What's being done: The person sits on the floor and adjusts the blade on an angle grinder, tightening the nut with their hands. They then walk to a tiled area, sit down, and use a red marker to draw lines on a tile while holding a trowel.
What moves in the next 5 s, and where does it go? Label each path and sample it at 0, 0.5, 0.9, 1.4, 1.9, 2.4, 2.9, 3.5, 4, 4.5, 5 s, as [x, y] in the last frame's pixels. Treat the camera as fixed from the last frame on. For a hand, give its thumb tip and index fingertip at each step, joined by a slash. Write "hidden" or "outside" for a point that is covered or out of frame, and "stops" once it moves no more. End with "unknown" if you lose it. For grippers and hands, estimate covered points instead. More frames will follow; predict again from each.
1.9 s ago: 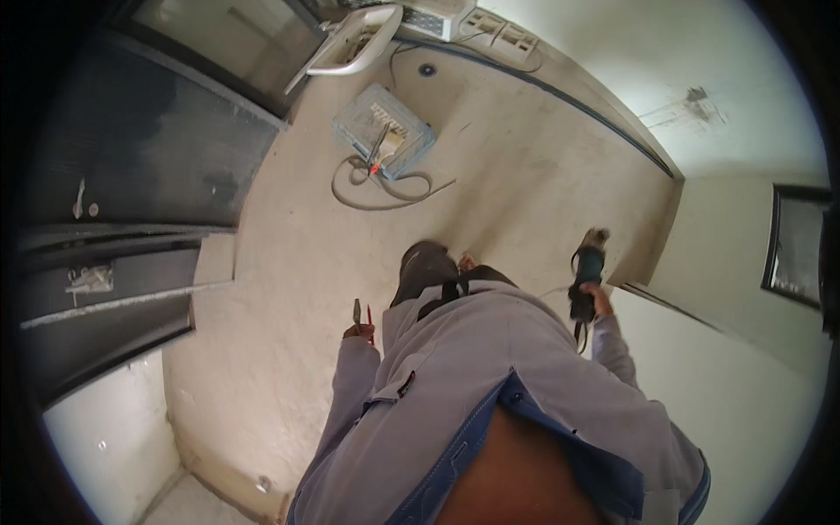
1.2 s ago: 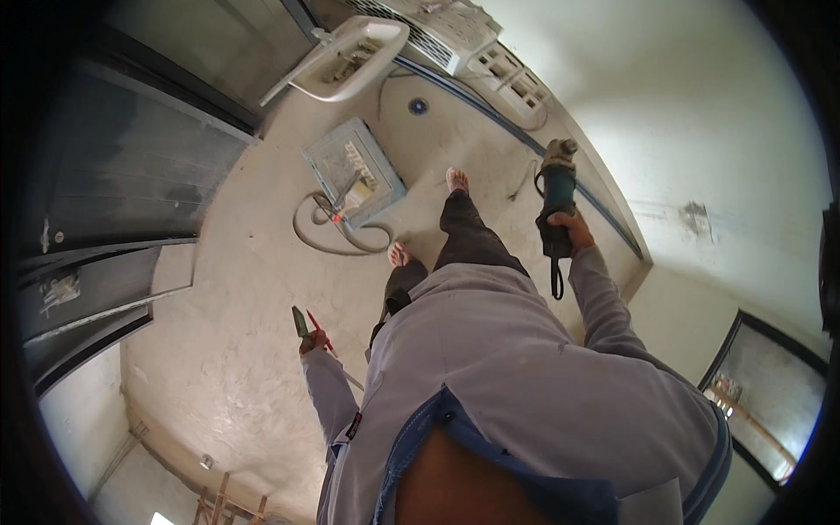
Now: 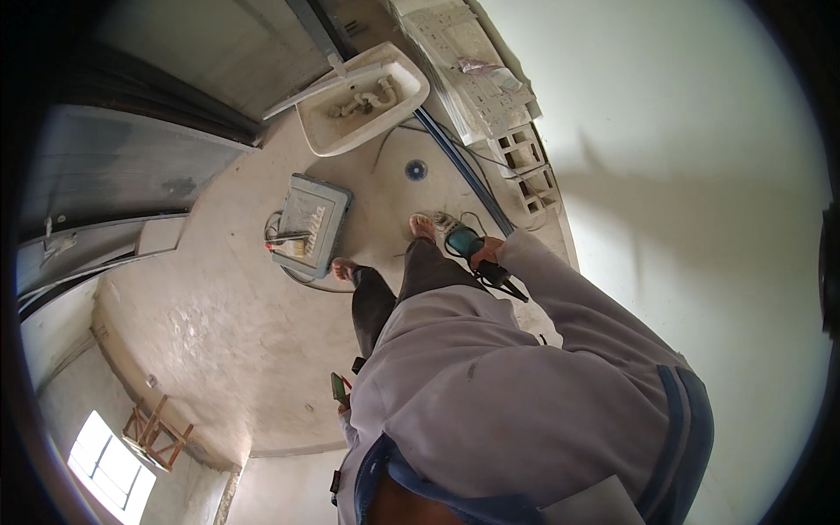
teal angle grinder: [467, 245] [430, 284] [420, 352] [391, 291] [372, 219] [336, 244] [322, 285] [342, 299] [344, 313] stops
blue cutting disc: [416, 169] [416, 169] [416, 169] [416, 169] [416, 169] [416, 169] [416, 169] [420, 164] [421, 168] [329, 175] [315, 211]
green-handled try square and red pencil: [340, 388] [346, 383] [382, 379] [318, 331] [299, 226] [297, 227] [298, 241] stops
small metal lock nut: hidden hidden hidden hidden [355, 193] [310, 219] [290, 280] [310, 306] [318, 328] [313, 322] [314, 321]
left hand: [350, 380]/[352, 382] [349, 392]/[356, 392] [379, 386]/[390, 389] [326, 336]/[327, 337] [310, 229]/[304, 234] [294, 228]/[297, 222] [303, 299]/[312, 274] [325, 324]/[321, 299] [331, 336]/[326, 309] [325, 332]/[321, 306] [327, 330]/[322, 304]
right hand: [469, 270]/[471, 252] [459, 310]/[429, 285] [448, 368]/[427, 343] [405, 313]/[395, 286] [374, 232]/[375, 225] [345, 264]/[340, 248] [341, 275]/[336, 267] [423, 167]/[416, 147] [422, 168]/[428, 154] [334, 165]/[333, 157] [300, 204]/[301, 196]

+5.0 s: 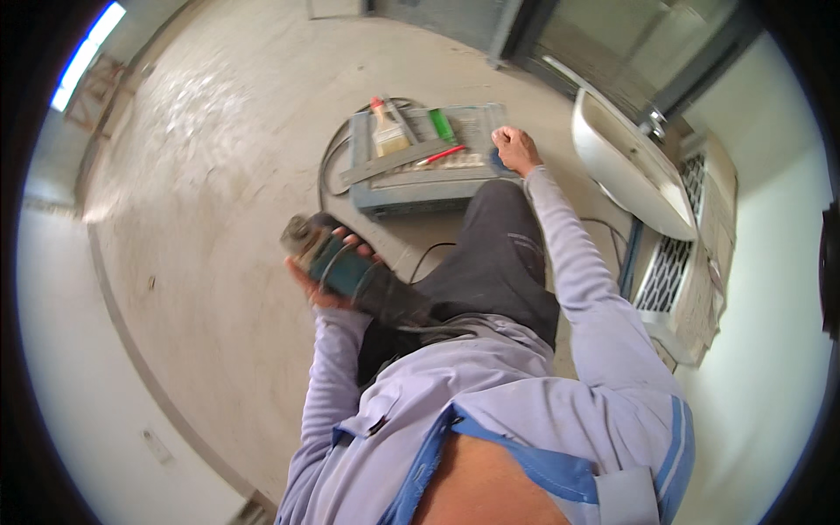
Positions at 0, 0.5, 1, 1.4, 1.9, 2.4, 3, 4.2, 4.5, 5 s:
teal angle grinder: [349, 273] [375, 257] [364, 262] [345, 278] [338, 290] [363, 264] [369, 270] [368, 276] stops
blue cutting disc: [500, 159] [496, 163] [496, 163] [496, 163] [514, 157] [310, 193] [295, 234] [299, 237] [297, 237] [292, 241]
small metal lock nut: [297, 228] [329, 203] [309, 214] [523, 125] hidden hidden hidden hidden hidden hidden
dark round flange washer: hidden hidden hidden [293, 238] [282, 254] [314, 218] hidden hidden hidden hidden
left hand: [286, 264]/[340, 231] [315, 235]/[355, 210] [310, 242]/[348, 219] [290, 266]/[333, 237] [290, 282]/[324, 248] [304, 244]/[351, 221] [306, 251]/[334, 220] [305, 252]/[350, 228] stops
right hand: [491, 134]/[496, 135] [322, 207]/[330, 189] [313, 220]/[306, 202] [517, 111]/[513, 114] [521, 158]/[528, 161] [366, 205]/[363, 202] [353, 246]/[325, 243] [306, 213]/[313, 216] [300, 213]/[309, 218] [296, 215]/[304, 223]

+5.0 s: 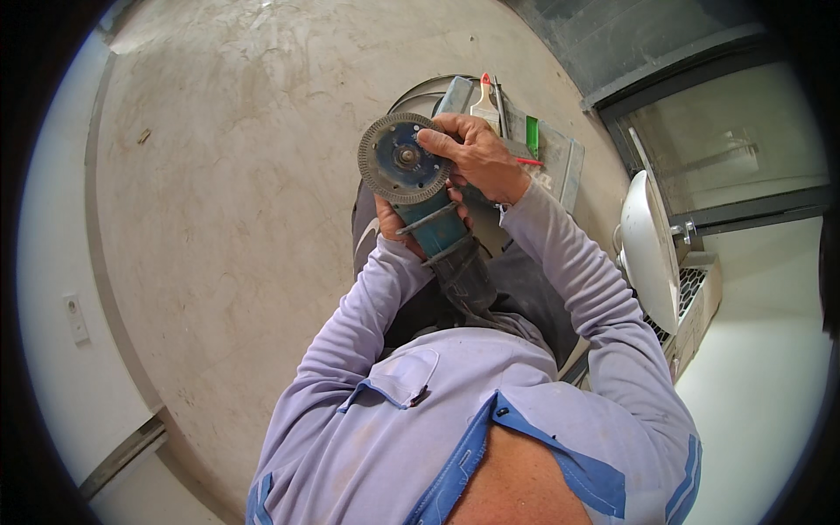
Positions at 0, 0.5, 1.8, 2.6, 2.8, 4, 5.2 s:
teal angle grinder: [437, 230] [436, 231] [432, 224] [427, 227] [428, 226] [437, 229] [428, 268]
blue cutting disc: [406, 157] [402, 160] [452, 115] [477, 152] [471, 151] [490, 230] [487, 247]
dark round flange washer: hidden hidden [397, 157] [390, 156] [387, 158] [395, 162] [422, 202]
left hand: [374, 175]/[451, 173] [381, 176]/[446, 176] [371, 176]/[440, 176] [371, 175]/[444, 165] [371, 174]/[443, 161] [384, 170]/[435, 164] [362, 228]/[416, 195]
right hand: [421, 134]/[417, 146] [417, 142]/[413, 146] [473, 95]/[455, 108] [492, 124]/[488, 135] [480, 126]/[479, 133] [400, 171]/[401, 149] [435, 213]/[441, 198]

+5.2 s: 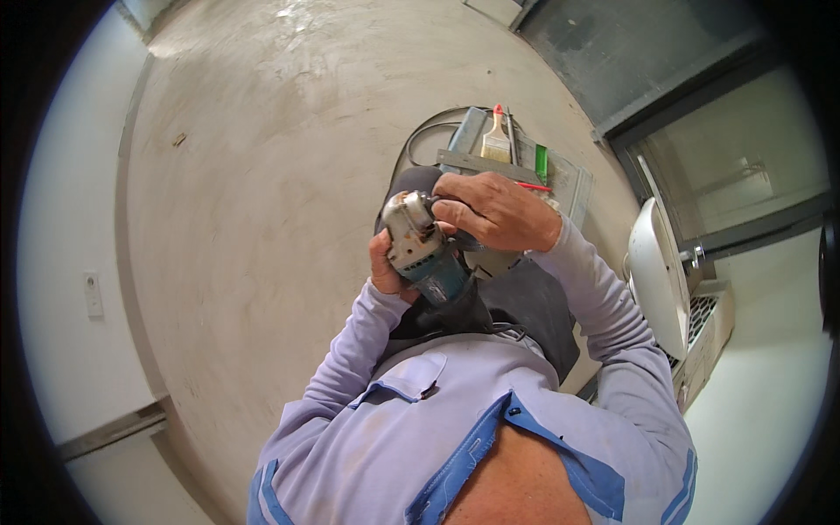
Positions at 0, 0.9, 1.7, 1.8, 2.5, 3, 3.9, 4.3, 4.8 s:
teal angle grinder: [434, 269] [409, 263] [400, 290] [402, 289] [407, 286] [403, 282] [417, 288] [425, 299] [430, 304]
blue cutting disc: [488, 252] [511, 176] [509, 205] stops
dark round flange washer: [430, 206] [380, 194] [389, 227] [394, 229] [417, 223] [418, 220] [439, 236] [450, 248] [467, 265]
left hand: [378, 228]/[428, 205] [328, 233]/[409, 199] [339, 266]/[395, 241] [340, 264]/[398, 236] [350, 259]/[406, 225] [346, 250]/[406, 223] [377, 277]/[415, 237] [409, 310]/[427, 256] [417, 318]/[437, 264]
right hand: [440, 215]/[448, 205] [516, 185]/[514, 198] [465, 211]/[461, 216] [436, 232]/[425, 226] [426, 234]/[424, 227] [422, 229]/[417, 223] [445, 239]/[439, 242] [457, 245]/[453, 263] [484, 280]/[456, 261]

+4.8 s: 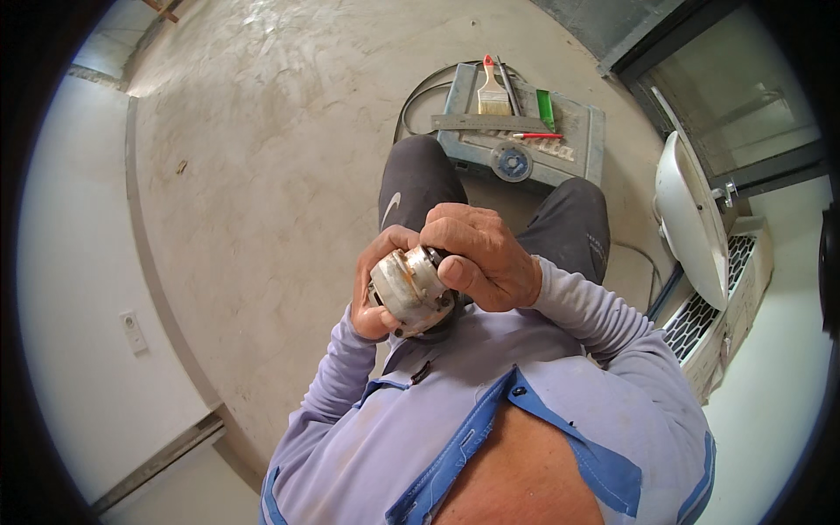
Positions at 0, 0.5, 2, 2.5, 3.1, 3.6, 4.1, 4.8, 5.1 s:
teal angle grinder: [415, 297] [416, 302] [406, 277] [407, 275] [392, 274] [387, 234] [438, 230] [442, 227] [446, 225]
dark round flange washer: [436, 256] [431, 258] [423, 233] [424, 230] [474, 195] [444, 178] [413, 169] [395, 167] [391, 165]
left hand: [395, 317]/[422, 249] [396, 321]/[422, 256] [368, 284]/[413, 225] [367, 280]/[416, 230] [338, 281]/[395, 225] [315, 219]/[379, 178] [386, 182]/[425, 179] [371, 174]/[432, 164] [375, 171]/[428, 151]
right hand: [450, 274]/[429, 250] [434, 267]/[433, 263] [429, 267]/[413, 225] [428, 243]/[418, 225] [501, 194]/[458, 199] [464, 162]/[432, 177] [421, 167]/[405, 159] [409, 171]/[397, 154] [399, 182]/[385, 152]

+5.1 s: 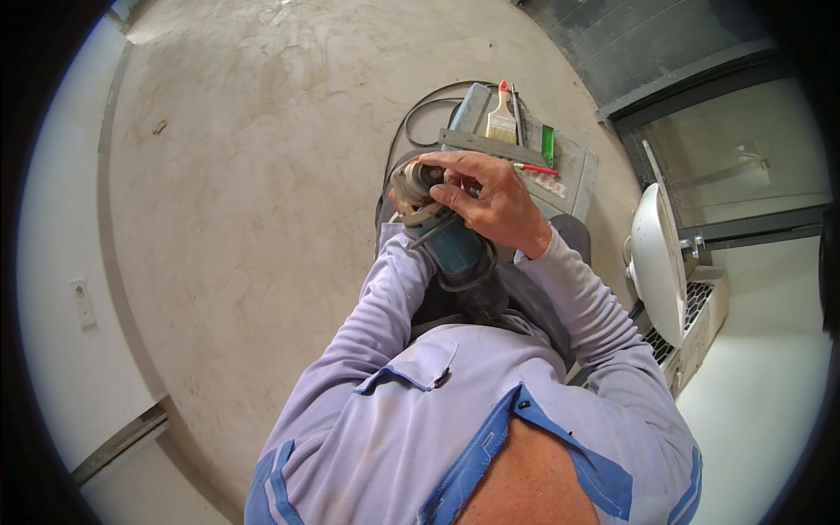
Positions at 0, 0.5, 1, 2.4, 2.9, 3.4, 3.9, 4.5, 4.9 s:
teal angle grinder: [450, 243] [449, 243] [434, 246] [432, 259] [434, 256] [432, 256] [428, 250] [456, 248] [466, 252]
blue cutting disc: hidden hidden [513, 188] [384, 202] [382, 195] [378, 194] [377, 189] [410, 190] [437, 184]
dark round flange washer: [429, 175] [426, 174] [399, 189] hidden hidden hidden hidden hidden hidden
left hand: [388, 174]/[444, 166] [398, 167]/[446, 161] [395, 198]/[419, 190] [389, 193]/[416, 194] [414, 184]/[431, 194] [415, 185]/[438, 188] [393, 178]/[408, 185] [419, 201]/[454, 194] [419, 189]/[461, 185]
right hand: [434, 194]/[426, 160] [428, 192]/[430, 162] [523, 170]/[523, 176] [419, 180]/[438, 201] [416, 186]/[441, 201] [411, 186]/[439, 197] [453, 212]/[474, 216] [497, 317]/[504, 289] [467, 202]/[466, 179]

